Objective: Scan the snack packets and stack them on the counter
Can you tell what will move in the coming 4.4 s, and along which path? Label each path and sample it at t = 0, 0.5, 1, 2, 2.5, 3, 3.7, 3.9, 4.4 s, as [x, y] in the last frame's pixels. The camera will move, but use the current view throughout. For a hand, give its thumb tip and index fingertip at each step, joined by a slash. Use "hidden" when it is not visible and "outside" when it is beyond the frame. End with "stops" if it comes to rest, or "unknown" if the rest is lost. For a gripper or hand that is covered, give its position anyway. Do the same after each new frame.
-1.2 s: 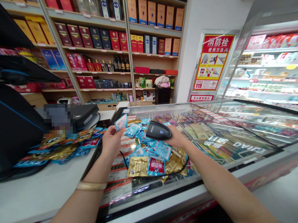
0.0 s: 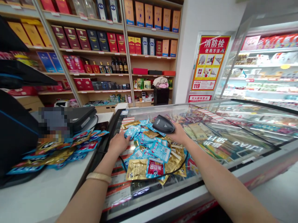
black barcode scanner: [163, 125] [163, 125] [158, 133] [159, 130] [163, 126] [164, 123] [164, 123] [163, 124] [161, 127]
blue snack packet: [132, 132] [128, 131] [120, 127] [109, 124] [68, 140] hidden hidden hidden hidden
gold snack packet: [136, 170] [136, 170] [136, 170] [136, 170] [136, 170] [138, 169] [139, 136] [135, 130] [132, 128]
left hand: [129, 136]/[126, 134] [127, 137]/[125, 135] [127, 132]/[122, 130] [117, 129]/[115, 128] [87, 131]/[84, 129] [138, 169]/[138, 158] [140, 141]/[134, 141] [138, 135]/[132, 135] [133, 133]/[128, 133]
right hand: [162, 133]/[161, 128] [162, 134]/[160, 129] [157, 143]/[155, 137] [158, 140]/[156, 135] [161, 135]/[159, 130] [163, 133]/[161, 126] [165, 132]/[163, 126] [164, 134]/[162, 128] [161, 136]/[159, 131]

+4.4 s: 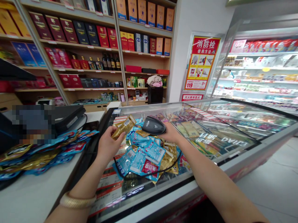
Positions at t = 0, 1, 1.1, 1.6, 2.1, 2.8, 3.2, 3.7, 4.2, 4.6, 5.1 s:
gold snack packet: [123, 128] [66, 130] [62, 132] hidden hidden hidden hidden hidden hidden hidden hidden
blue snack packet: [125, 161] [125, 161] [125, 161] [125, 161] [121, 148] [116, 129] [116, 130] [115, 130] [60, 135] [50, 145] [50, 145]
left hand: [125, 133]/[119, 133] [75, 130]/[67, 130] [71, 131]/[62, 132] [127, 144]/[122, 142] unknown

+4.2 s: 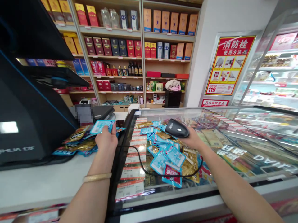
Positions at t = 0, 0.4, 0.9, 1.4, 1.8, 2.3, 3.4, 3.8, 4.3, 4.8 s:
black barcode scanner: [177, 129] [177, 128] [175, 127] [175, 126] [176, 125] [175, 130] [168, 137] [168, 139] [171, 136] [174, 134]
blue snack packet: [102, 127] [96, 134] [96, 134] [96, 134] [96, 134] [96, 134] [96, 134] [96, 134] [96, 134] hidden
blue and red snack packet: [173, 175] [173, 175] [173, 175] [173, 175] [161, 149] [144, 139] [136, 138] [137, 138] [135, 133] [88, 123]
left hand: [108, 125]/[104, 125] [103, 129]/[101, 123] [116, 129]/[116, 122] [161, 166]/[169, 160] [160, 141]/[157, 142] [142, 132]/[142, 129] [142, 131]/[142, 130] [143, 131]/[142, 130] [135, 129]/[131, 127] [102, 124]/[96, 125]
right hand: [176, 138]/[172, 130] [176, 138]/[172, 129] [176, 136]/[174, 131] [176, 135]/[175, 131] [176, 134]/[174, 128] [176, 139]/[173, 134] [172, 146]/[169, 143] [171, 148]/[168, 145] [171, 145]/[169, 142] [172, 144]/[169, 138]

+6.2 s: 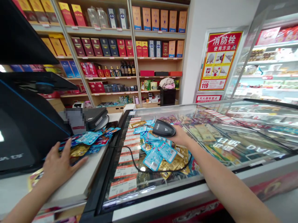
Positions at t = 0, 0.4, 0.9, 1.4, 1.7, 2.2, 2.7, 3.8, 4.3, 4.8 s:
black barcode scanner: [164, 129] [165, 128] [164, 127] [166, 126] [166, 126] [162, 132] [161, 134] [164, 131] [166, 126] [170, 123]
blue and red snack packet: [60, 168] [63, 163] [64, 172] stops
blue snack packet: [153, 160] [153, 160] [153, 160] [147, 149] [135, 127] [130, 130] [133, 132] hidden hidden hidden
long gold snack packet: [36, 178] [61, 163] [58, 166] stops
left hand: [86, 155]/[72, 137] [78, 154]/[63, 137] [155, 153]/[147, 148] [149, 145]/[147, 144] [138, 130]/[134, 130] [134, 133]/[130, 133] [136, 134]/[134, 134] [92, 129]/[90, 128] [142, 133]/[141, 131] [165, 150]/[159, 142]
right hand: [163, 138]/[160, 132] [163, 137]/[161, 132] [164, 137]/[163, 132] [167, 135]/[164, 130] [165, 136]/[164, 131] [164, 140]/[164, 138] [164, 141]/[164, 139] [164, 139]/[163, 135] [168, 134]/[168, 132] [172, 131]/[170, 126]

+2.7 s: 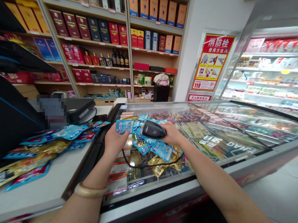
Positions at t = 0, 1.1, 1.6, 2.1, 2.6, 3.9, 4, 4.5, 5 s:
black barcode scanner: [154, 130] [157, 128] [160, 123] [164, 120] [165, 119] [158, 126] [158, 126] stops
blue snack packet: [162, 151] [162, 151] [162, 151] [165, 150] [153, 135] [134, 124] [133, 123] [65, 125] hidden
left hand: [128, 130]/[125, 130] [75, 122]/[71, 121] [135, 128]/[133, 126] [157, 147]/[152, 138] [149, 136]/[143, 135] [128, 126]/[125, 127] [126, 125]/[123, 126] [72, 124]/[64, 126] unknown
right hand: [157, 137]/[158, 135] [158, 135]/[156, 132] [162, 131]/[161, 128] [166, 127]/[164, 123] [167, 127]/[166, 123] [162, 133]/[161, 131] [162, 133]/[161, 131] [162, 133]/[160, 131] [163, 132]/[162, 130]

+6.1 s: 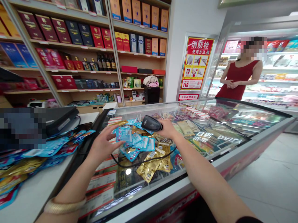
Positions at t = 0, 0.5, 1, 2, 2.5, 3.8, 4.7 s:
black barcode scanner: [152, 123] [147, 130] [147, 130] [148, 130] [149, 127] [146, 132] [147, 131]
blue snack packet: [124, 136] [120, 131] [120, 130] hidden hidden hidden hidden
blue snack packet: [132, 153] [132, 153] [132, 153] [132, 153] [132, 153] [119, 134] [115, 132]
left hand: [126, 141]/[121, 127] [121, 138]/[117, 123] [120, 138]/[117, 123] [73, 134]/[47, 127] [130, 142]/[124, 132] [116, 140]/[118, 123] [112, 138]/[112, 121]
right hand: [153, 131]/[151, 125] [149, 137]/[149, 134] [149, 137]/[147, 134] [151, 136]/[151, 135] [152, 135]/[152, 133] [150, 139]/[147, 136] [151, 138]/[149, 136]

